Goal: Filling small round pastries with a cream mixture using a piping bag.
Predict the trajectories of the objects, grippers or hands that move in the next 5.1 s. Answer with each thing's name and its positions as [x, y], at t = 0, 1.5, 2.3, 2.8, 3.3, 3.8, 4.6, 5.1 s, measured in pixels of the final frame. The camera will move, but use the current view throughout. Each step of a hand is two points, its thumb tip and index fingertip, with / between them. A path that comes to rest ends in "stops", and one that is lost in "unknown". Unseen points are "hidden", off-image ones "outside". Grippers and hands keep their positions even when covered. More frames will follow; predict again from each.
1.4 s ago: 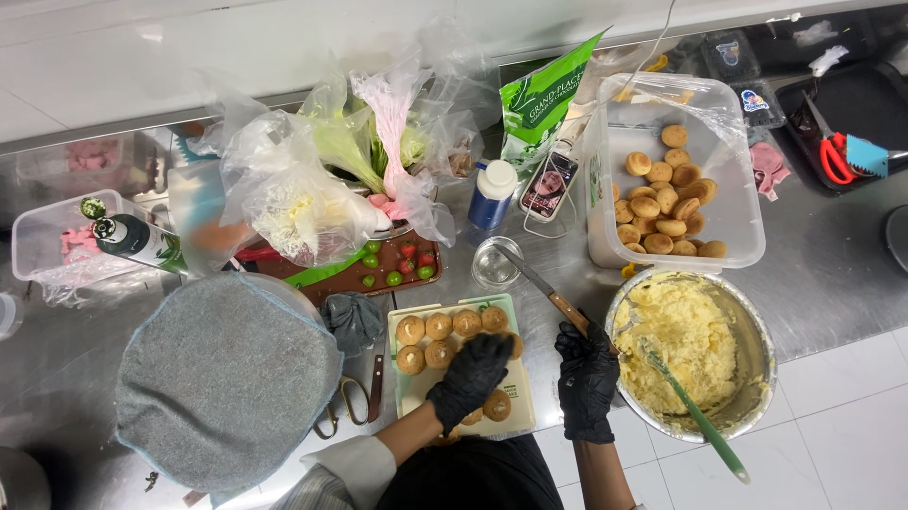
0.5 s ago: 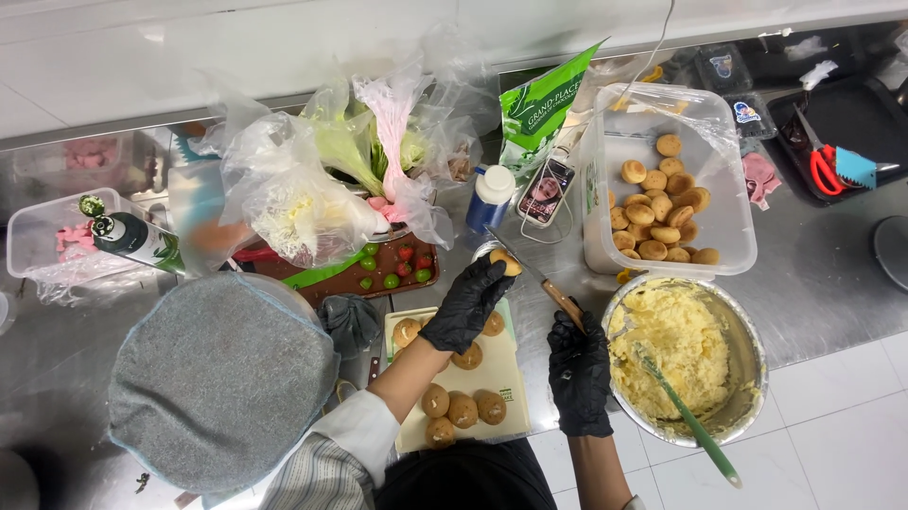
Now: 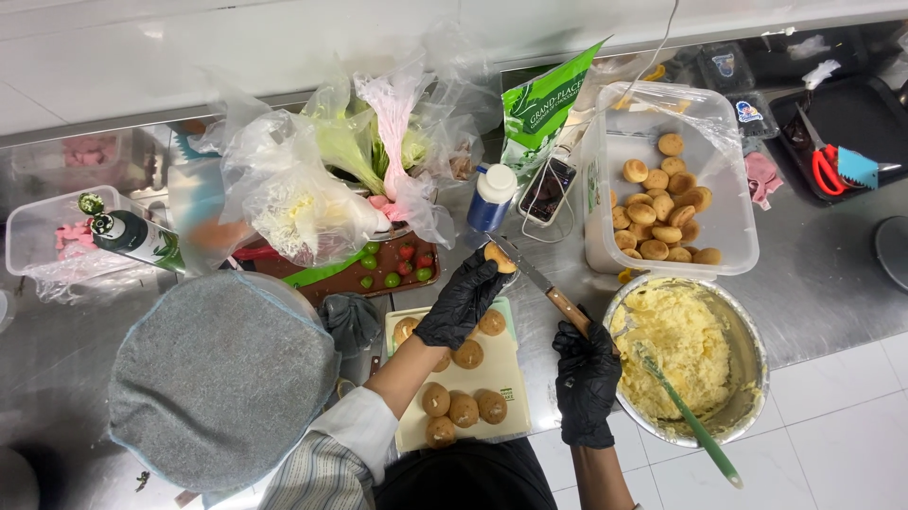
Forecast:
wooden-handled spreading knife: [549, 290] [548, 292] [538, 301] [500, 337] [495, 343] [491, 329] [507, 338] [512, 335]
small round golden pastry: [499, 258] hidden [493, 346] stops
small round golden pastry: [436, 399] [436, 399] [438, 402] [419, 327] [414, 323] [430, 345] [415, 387] [417, 386]
left hand: [490, 265]/[495, 248] [495, 363]/[503, 357] [429, 410]/[450, 381] [412, 339]/[424, 314] [400, 331]/[423, 308] [410, 350]/[436, 327] [428, 403]/[407, 373] [451, 434]/[457, 407]
right hand: [598, 328]/[584, 318] [594, 328]/[581, 319] [584, 332]/[573, 325] [563, 359]/[537, 345] [561, 365]/[536, 351] [552, 360]/[533, 343] [566, 362]/[543, 351] [569, 362]/[546, 349]

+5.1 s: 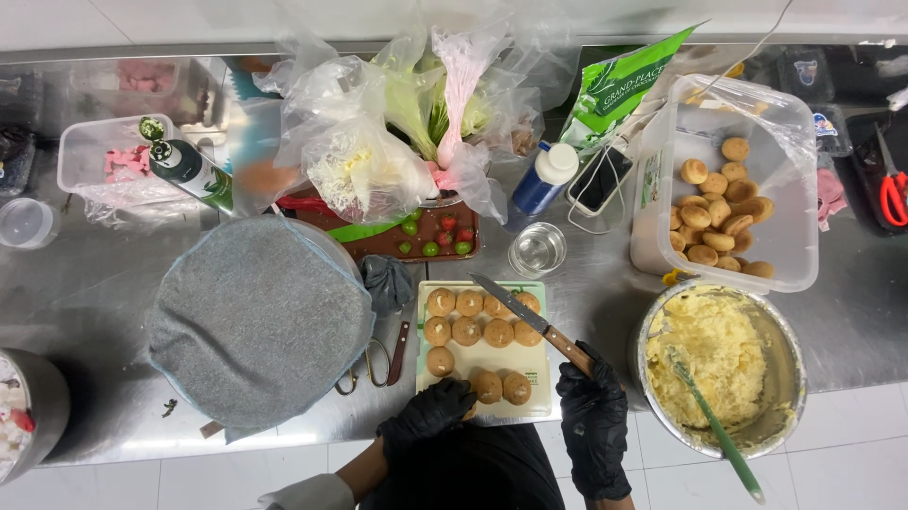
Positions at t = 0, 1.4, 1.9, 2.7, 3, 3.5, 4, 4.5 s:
wooden-handled spreading knife: [546, 330] [522, 387] [531, 383] [531, 395] [552, 419] [576, 370] [577, 371] [600, 324]
small round golden pastry: [465, 407] [463, 340] [466, 334] [464, 311] [446, 293] [472, 371] [469, 366] [466, 362]
small round golden pastry: [487, 387] [487, 387] [487, 387] [487, 387] [487, 387] [487, 387] [487, 387] [493, 338]
left hand: [463, 416]/[474, 391] [439, 338]/[464, 316] [455, 360]/[470, 299] [456, 334]/[454, 285] [448, 321]/[433, 272] [466, 386]/[477, 348] [462, 370]/[474, 350] [487, 388]/[496, 367]
right hand: [603, 367]/[580, 349] [571, 447]/[556, 413] [578, 451]/[567, 430] [569, 473]/[558, 444] [611, 483]/[593, 454] [655, 416]/[620, 391] [648, 418]/[617, 393] [662, 378]/[635, 357]

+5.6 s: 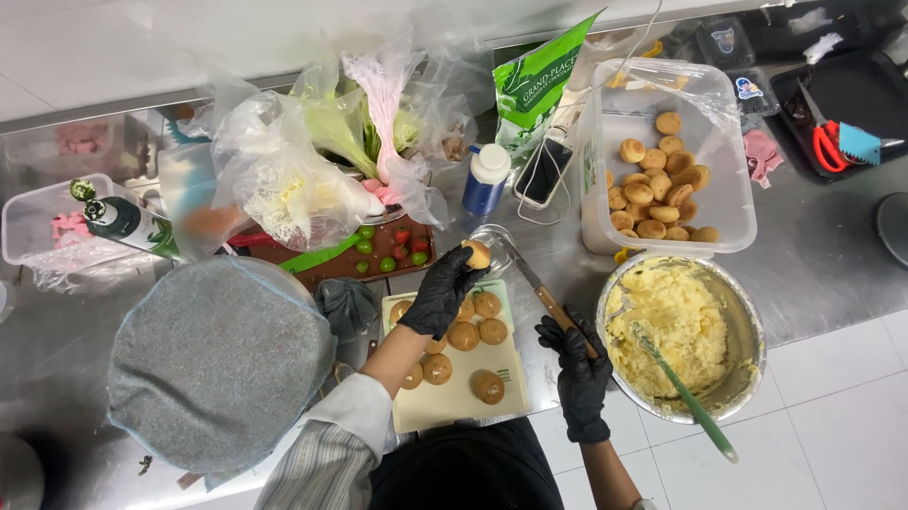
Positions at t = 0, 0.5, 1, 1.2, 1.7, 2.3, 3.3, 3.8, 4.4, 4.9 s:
wooden-handled spreading knife: [539, 289] [526, 302] [535, 285] [547, 284] [541, 284] [537, 285] [549, 289] [541, 294] [514, 305] [518, 311]
small round golden pastry: [475, 255] [487, 247] [485, 245] [486, 277] [466, 364] hidden [466, 361] stops
small round golden pastry: [488, 387] [488, 387] [488, 387] [488, 387] [488, 387] [488, 387] [479, 259] [477, 255] [467, 251] [460, 242]
left hand: [461, 253]/[469, 248] [478, 249]/[483, 237] [479, 253]/[478, 232] [484, 288]/[480, 261] [469, 383]/[467, 343] [476, 367]/[473, 355] [471, 263]/[478, 252] [470, 269]/[474, 236] [454, 264]/[466, 236] [451, 254]/[455, 231]
right hand: [578, 334]/[568, 310] [535, 357]/[537, 335] [554, 336]/[555, 315] [592, 318]/[576, 303] [589, 313]/[572, 305] [582, 314]/[565, 305] [604, 333]/[584, 312] [594, 334]/[572, 322] [542, 376]/[550, 353] [535, 383]/[539, 353]

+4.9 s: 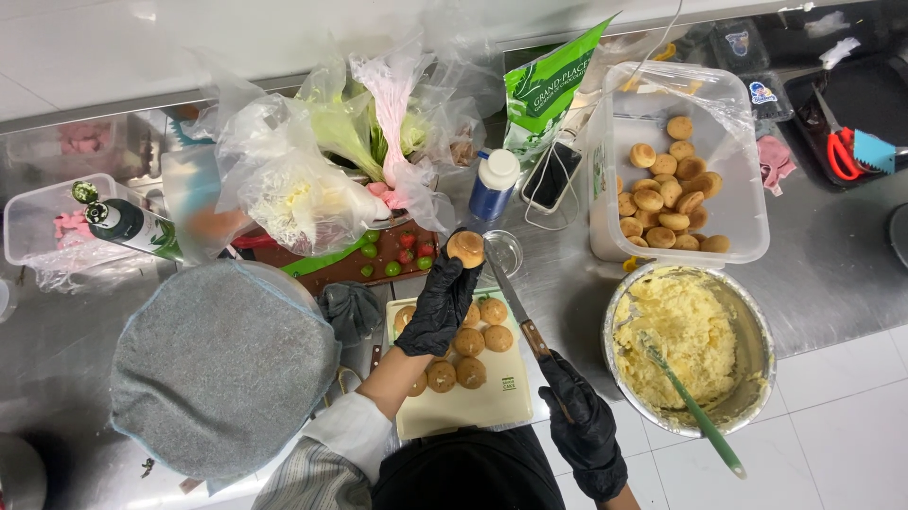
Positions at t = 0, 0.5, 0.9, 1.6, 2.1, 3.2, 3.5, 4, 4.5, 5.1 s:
wooden-handled spreading knife: [525, 323] [557, 300] [525, 271] [516, 263] stops
small round golden pastry: [465, 249] [473, 283] [505, 374] [498, 360] stops
left hand: [455, 261]/[459, 237] [471, 299]/[465, 268] [504, 389]/[509, 360] [480, 392]/[482, 350] [472, 389]/[469, 361] [404, 446]/[388, 421] [434, 420]/[391, 389] [436, 388]/[396, 329] [440, 382]/[405, 327] [434, 385]/[402, 334]
right hand: [540, 394]/[545, 365] [595, 341]/[593, 319] [531, 276]/[531, 268] [514, 385]/[520, 350] [499, 383]/[506, 350] [469, 286]/[455, 268] [416, 288]/[399, 278] [422, 292]/[395, 295] [436, 297]/[398, 302] [434, 298]/[400, 302]

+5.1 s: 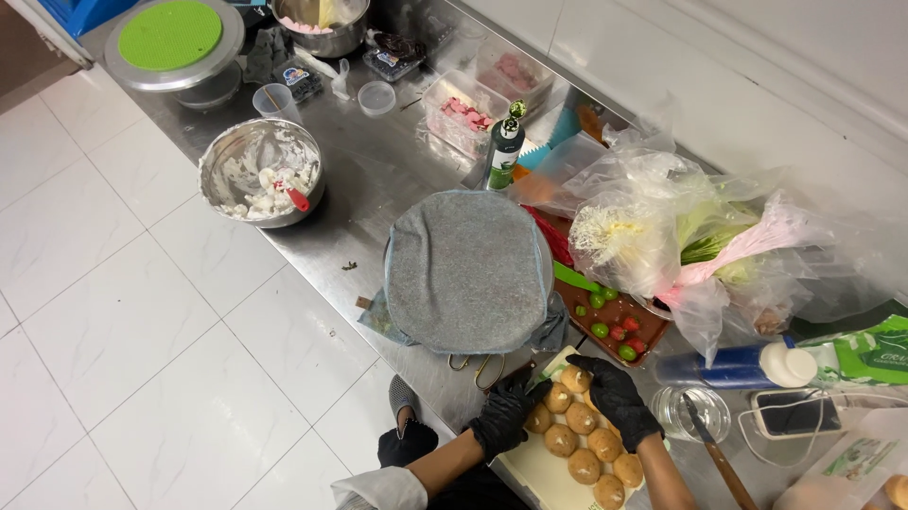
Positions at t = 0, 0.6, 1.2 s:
piping bag of white cream: [658, 255] [658, 255] [705, 236]
left hand: [524, 440]/[547, 382] [399, 407]/[406, 389] [409, 416]/[417, 397]
right hand: [597, 389]/[571, 362] [616, 323]/[632, 303] [706, 258]/[692, 245]

